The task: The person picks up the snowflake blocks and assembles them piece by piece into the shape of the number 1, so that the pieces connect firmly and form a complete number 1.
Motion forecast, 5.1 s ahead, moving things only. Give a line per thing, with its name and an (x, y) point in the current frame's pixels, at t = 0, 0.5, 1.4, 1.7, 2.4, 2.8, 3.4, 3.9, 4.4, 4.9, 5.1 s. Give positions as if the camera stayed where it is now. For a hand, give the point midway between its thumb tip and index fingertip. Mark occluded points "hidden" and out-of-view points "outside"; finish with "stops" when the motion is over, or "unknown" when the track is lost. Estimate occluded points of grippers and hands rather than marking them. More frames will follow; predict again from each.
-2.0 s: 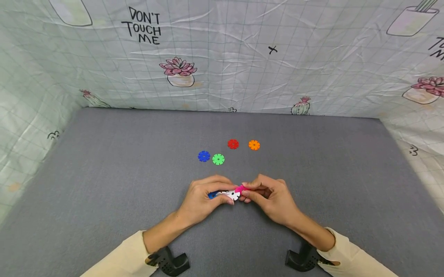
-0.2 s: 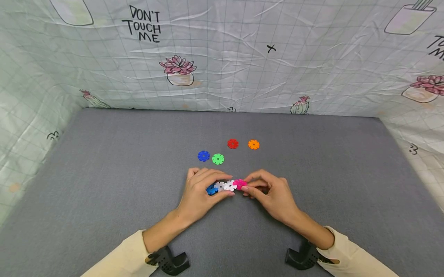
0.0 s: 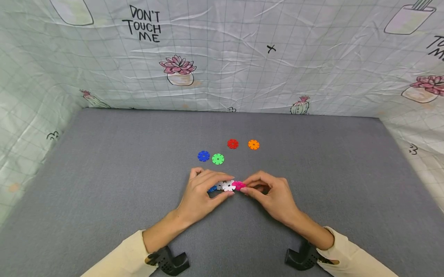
orange snowflake block: (254, 145) (254, 145) (254, 145) (254, 145) (254, 145) (254, 144) (254, 144) (256, 144) (256, 151) (254, 166) (252, 176)
right hand: (242, 189) (240, 189) (242, 184) (247, 172) (253, 150) (254, 148) (252, 144) (253, 144) (254, 149) (252, 166) (250, 175)

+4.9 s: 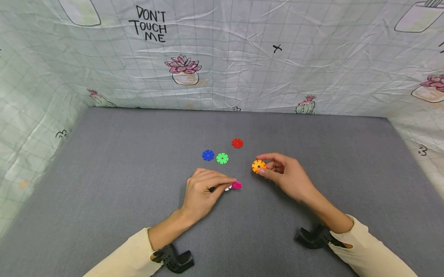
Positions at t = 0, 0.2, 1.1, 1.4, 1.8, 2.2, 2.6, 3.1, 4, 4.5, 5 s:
chain of linked snowflake blocks: (228, 188) (227, 188) (227, 187) (227, 187) (227, 187) (226, 187) (224, 187) (222, 187) (221, 187) stops
orange snowflake block: (259, 166) (257, 176) (248, 183) (247, 184) (245, 184) (245, 184) (242, 185) (240, 185) (237, 186) stops
right hand: (257, 166) (254, 175) (246, 183) (245, 183) (244, 184) (243, 183) (240, 185) (238, 186) (235, 187) (238, 181) (239, 178)

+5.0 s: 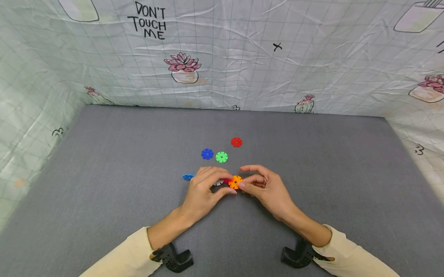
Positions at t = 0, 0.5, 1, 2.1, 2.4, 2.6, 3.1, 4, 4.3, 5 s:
green snowflake block: (221, 157) (221, 157) (221, 157) (221, 157) (221, 157) (221, 157) (222, 157) (235, 155) (241, 161) (249, 173)
right hand: (239, 177) (238, 178) (240, 175) (224, 155) (221, 156) (221, 156) (220, 155) (234, 154) (241, 160) (249, 173)

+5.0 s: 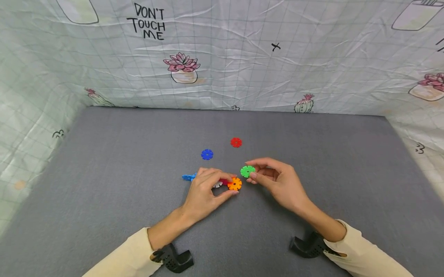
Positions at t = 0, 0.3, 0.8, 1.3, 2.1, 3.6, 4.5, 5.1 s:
chain of linked snowflake blocks: (218, 184) (218, 183) (218, 183) (216, 185) (215, 185) (209, 181) (206, 179) (205, 178)
orange snowflake block: (235, 184) (235, 183) (234, 183) (234, 185) (233, 185) (227, 183) stops
green snowflake block: (248, 172) (249, 179) (247, 184) (245, 186) (241, 187) (236, 181) stops
left hand: (234, 188) (234, 187) (234, 187) (233, 189) (231, 191) (234, 182) (230, 180) (229, 179)
right hand: (248, 172) (250, 179) (248, 184) (245, 188) (243, 193) (240, 181) (239, 176) (242, 148)

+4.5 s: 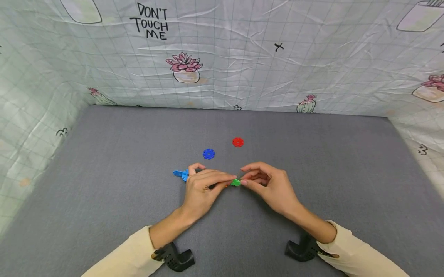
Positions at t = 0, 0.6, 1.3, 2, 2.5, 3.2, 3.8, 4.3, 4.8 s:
red snowflake block: (238, 142) (238, 142) (238, 142) (237, 141) (238, 142) (243, 149) (249, 162) (255, 177) (250, 184)
right hand: (241, 176) (244, 148) (240, 140) (236, 142) (235, 140) (241, 147) (249, 162) (254, 176) (249, 183)

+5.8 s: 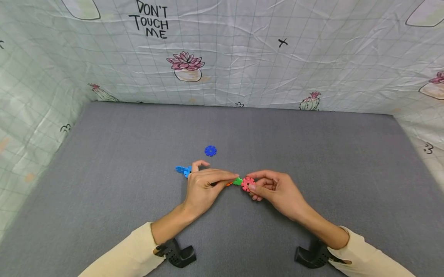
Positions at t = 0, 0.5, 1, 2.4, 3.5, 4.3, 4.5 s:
orange snowflake block: (228, 184) (228, 184) (226, 184) (222, 177) (219, 178) stops
green snowflake block: (237, 181) (236, 181) (235, 181) (231, 176) (227, 176) stops
red snowflake block: (248, 184) (245, 183) (244, 182) (241, 177) (237, 178) stops
right hand: (247, 183) (244, 182) (242, 181) (244, 174) (244, 165) (224, 152) (220, 153)

